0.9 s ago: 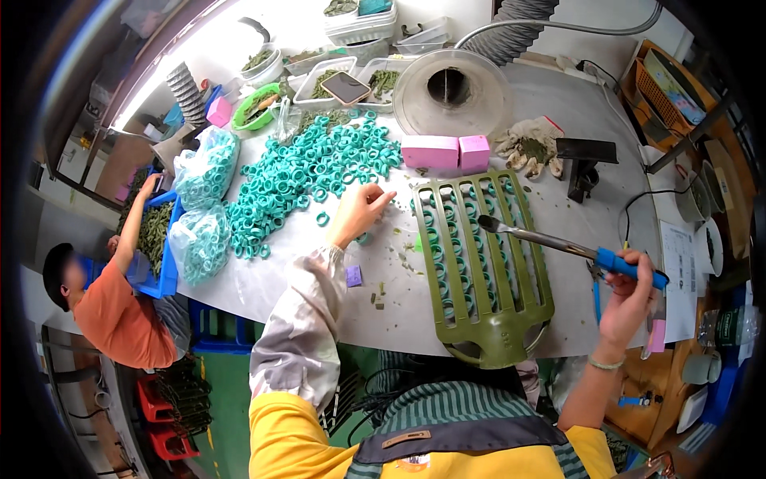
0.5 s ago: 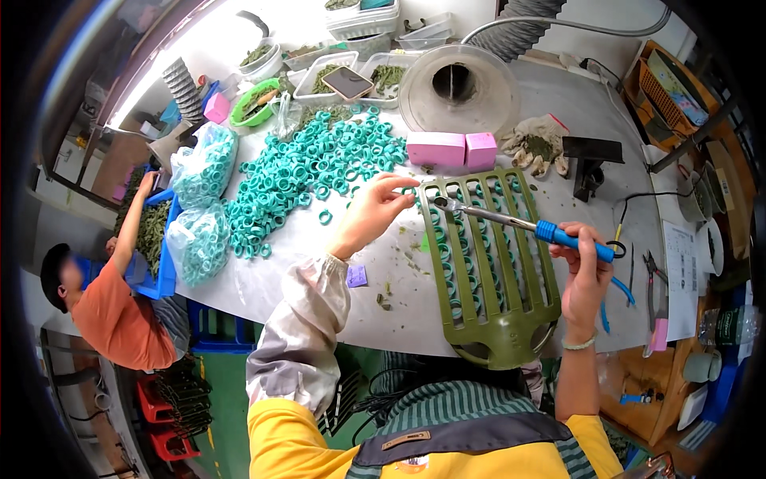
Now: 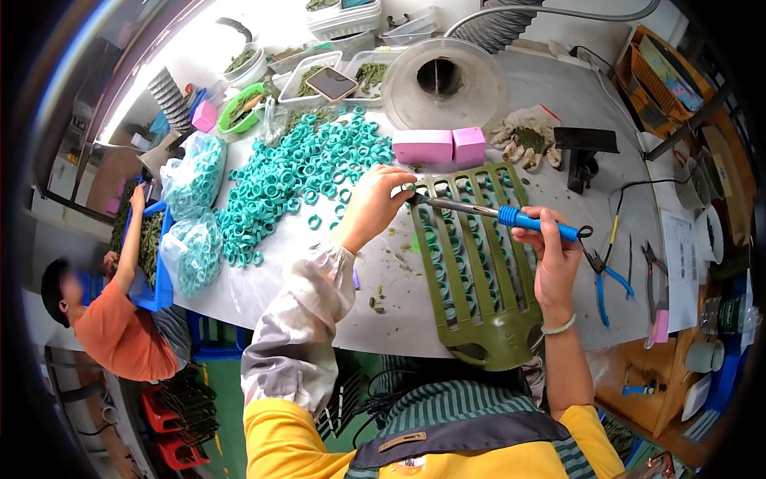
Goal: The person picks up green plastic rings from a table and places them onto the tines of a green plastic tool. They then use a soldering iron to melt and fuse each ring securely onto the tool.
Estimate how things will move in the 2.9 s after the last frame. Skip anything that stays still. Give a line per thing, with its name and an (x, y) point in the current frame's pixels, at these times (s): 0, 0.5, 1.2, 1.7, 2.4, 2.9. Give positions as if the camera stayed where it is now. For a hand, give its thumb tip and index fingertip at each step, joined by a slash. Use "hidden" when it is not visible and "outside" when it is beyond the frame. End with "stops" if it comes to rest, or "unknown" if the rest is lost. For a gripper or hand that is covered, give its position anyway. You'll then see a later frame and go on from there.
blue-handled soldering iron: (493, 213) (513, 231) (523, 234) (528, 227) (514, 211) (525, 228)
teal plastic ring: hidden hidden hidden (370, 182) (435, 187) (427, 185)
left hand: (411, 193)/(413, 180) (336, 165)/(348, 145) (382, 177)/(384, 168) (376, 192)/(378, 177) (430, 191)/(433, 176) (341, 174)/(338, 162)
right hand: (551, 214)/(531, 214) (583, 230)/(564, 231) (596, 236)/(577, 237) (596, 232)/(579, 233) (572, 216)/(553, 217) (589, 228)/(571, 230)

